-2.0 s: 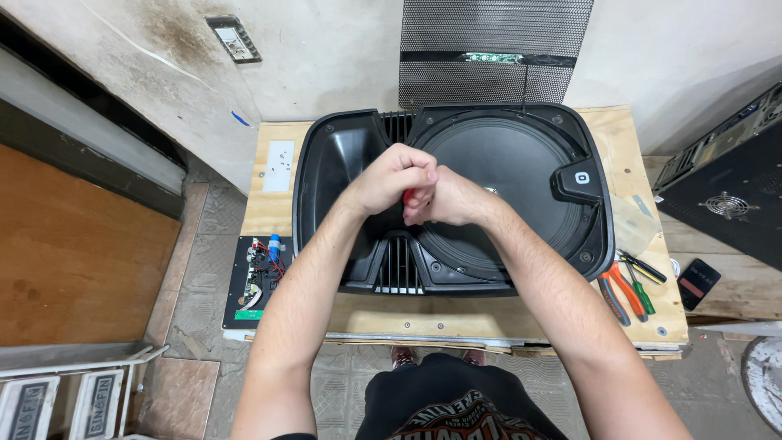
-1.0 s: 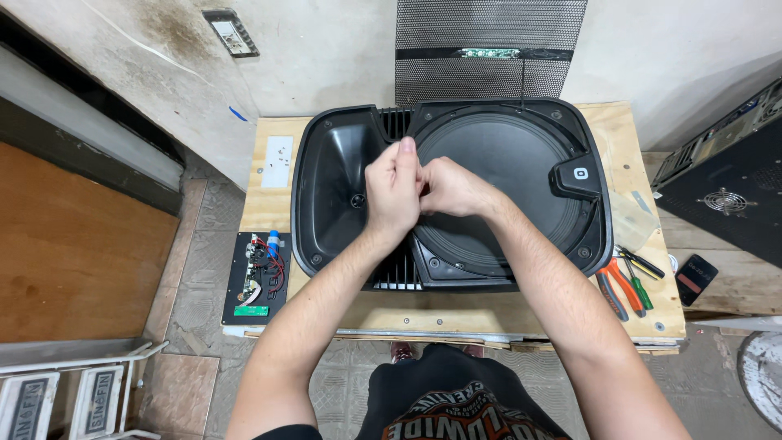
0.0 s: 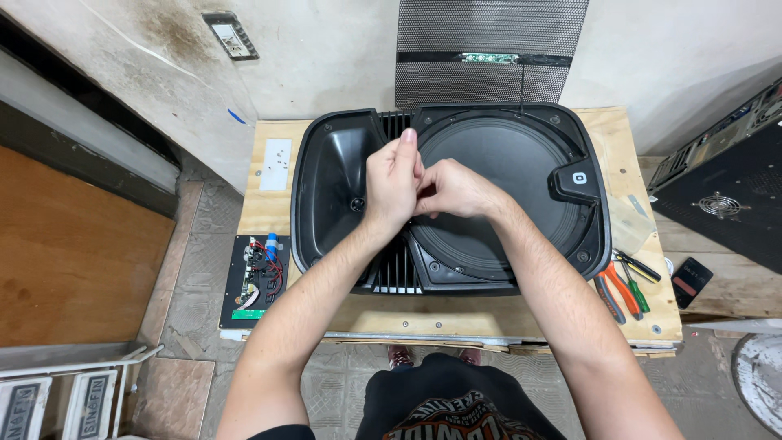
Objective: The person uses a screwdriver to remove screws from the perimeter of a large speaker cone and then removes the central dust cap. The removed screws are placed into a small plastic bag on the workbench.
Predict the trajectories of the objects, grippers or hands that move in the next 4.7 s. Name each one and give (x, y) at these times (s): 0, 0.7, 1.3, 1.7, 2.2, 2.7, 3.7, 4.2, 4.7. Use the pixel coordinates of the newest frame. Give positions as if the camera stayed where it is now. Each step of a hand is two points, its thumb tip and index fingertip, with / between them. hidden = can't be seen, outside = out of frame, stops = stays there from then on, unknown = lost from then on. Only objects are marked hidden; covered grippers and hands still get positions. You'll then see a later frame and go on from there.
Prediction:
red and blue screwdriver: (413, 196) (423, 183) (410, 194) (415, 186) (406, 198) (414, 179) (401, 199) (393, 208) (394, 185)
left hand: (410, 130)/(420, 174) (414, 128)/(422, 172) (406, 184)/(409, 186) (420, 183)/(403, 172) (415, 172)/(395, 160) (410, 193)/(410, 161) (406, 168)/(386, 168) (400, 189)/(391, 192) (400, 189)/(389, 182)

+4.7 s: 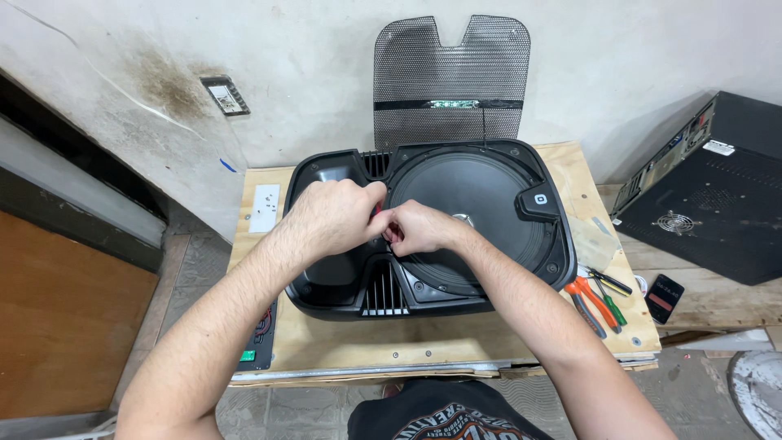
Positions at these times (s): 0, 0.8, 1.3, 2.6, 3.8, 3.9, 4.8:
red and blue screwdriver: (378, 211) (389, 227) (393, 222) (389, 223) (397, 229) (397, 230) (413, 202)
left hand: (383, 211)/(373, 207) (400, 199)/(375, 205) (392, 215)/(397, 208) (384, 211)/(387, 202) (390, 219)/(393, 204) (392, 221)/(396, 204) (417, 208)/(416, 186)
right hand: (395, 250)/(395, 242) (398, 245)/(396, 244) (392, 249)/(394, 244) (395, 251)/(393, 244) (397, 250)/(401, 243) (397, 250)/(402, 245) (455, 223)/(448, 219)

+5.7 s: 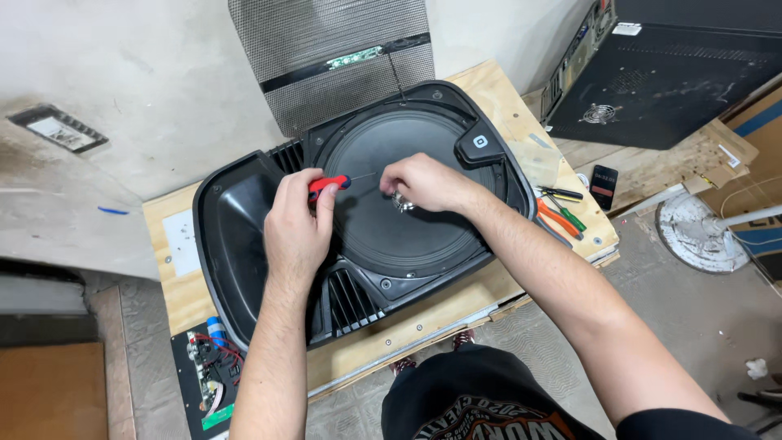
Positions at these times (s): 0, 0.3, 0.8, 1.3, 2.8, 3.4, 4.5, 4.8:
red and blue screwdriver: (330, 183) (318, 180) (350, 139) (407, 38) (408, 42) (405, 41) (403, 65) (401, 53)
left hand: (334, 187)/(321, 173) (323, 182)/(308, 169) (365, 144)/(342, 119) (383, 144)/(373, 119) (379, 154)/(372, 143) (403, 81)/(407, 83) (406, 88)/(408, 85) (406, 89)/(407, 87)
right hand: (397, 184)/(387, 191) (403, 173)/(397, 177) (398, 130)/(382, 115) (405, 59)/(405, 33) (404, 61)/(409, 39) (403, 61)/(409, 38) (384, 36)/(409, 27) (400, 55)/(402, 35)

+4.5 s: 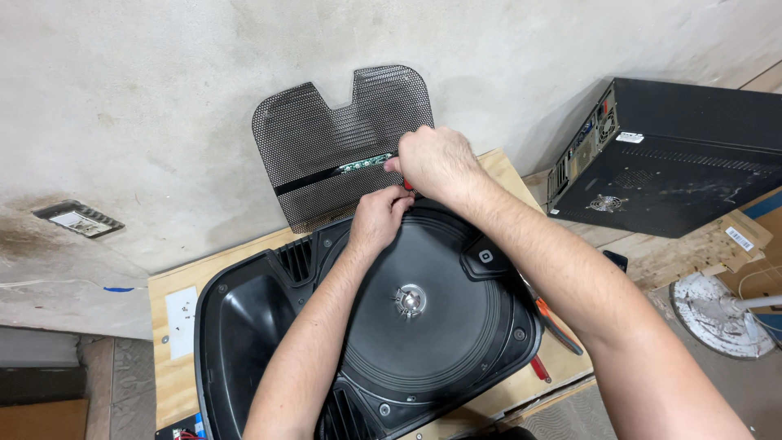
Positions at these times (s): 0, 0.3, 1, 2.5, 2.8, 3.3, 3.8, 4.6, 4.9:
red and blue screwdriver: (407, 183) (405, 174) (410, 180) (410, 184) (407, 182) (407, 182) (408, 183) (413, 183) (404, 163)
right hand: (389, 164)/(414, 155) (404, 184)/(407, 165) (392, 153)/(416, 153) (395, 159)/(407, 151) (385, 166)/(417, 149) (383, 157)/(416, 147) (381, 170)/(416, 150) (401, 168)/(420, 161) (396, 178)/(410, 151)

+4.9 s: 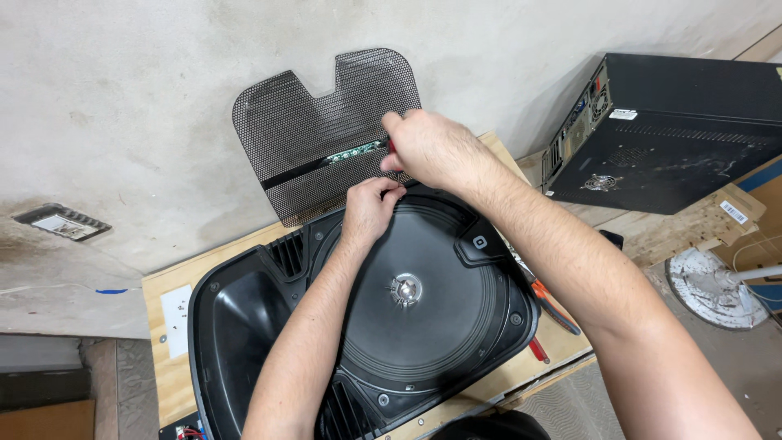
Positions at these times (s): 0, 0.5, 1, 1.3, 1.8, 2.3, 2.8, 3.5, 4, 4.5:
red and blue screwdriver: (392, 149) (397, 165) (399, 167) (403, 168) (431, 176) (465, 261) (463, 256) (466, 318) (492, 388) outside
left hand: (400, 188)/(401, 187) (402, 190)/(402, 188) (402, 193)/(402, 188) (401, 200)/(406, 186) (409, 194)/(397, 193) (411, 272)/(404, 264) (385, 276)/(375, 267) (403, 352)/(397, 335) (435, 390)/(429, 371) (434, 385)/(431, 365)
right hand: (384, 166)/(398, 137) (372, 150)/(408, 135) (385, 147)/(399, 134) (413, 158)/(408, 164) (437, 186)/(433, 174) (478, 259)/(475, 241) (477, 258)/(476, 239) (473, 309)/(462, 285) (488, 395)/(492, 366) outside

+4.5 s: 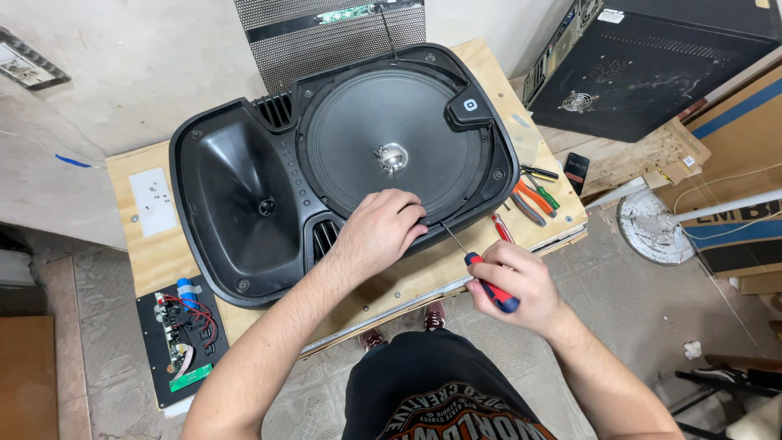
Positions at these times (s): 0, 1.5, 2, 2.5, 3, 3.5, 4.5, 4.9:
red and blue screwdriver: (486, 279) (345, 137) (349, 141) stops
bunch of small metal screws: (386, 159) (386, 163) (389, 167) (394, 172) (391, 174) (390, 172) stops
left hand: (422, 229)/(419, 215) (347, 144)/(351, 131) (351, 144)/(356, 131) stops
right hand: (469, 280)/(469, 276) (402, 158)/(398, 156) (397, 158)/(392, 168) (404, 161)/(391, 173) (388, 164)/(386, 173) (398, 173)/(389, 172) (406, 170)/(396, 170) (407, 164)/(403, 169)

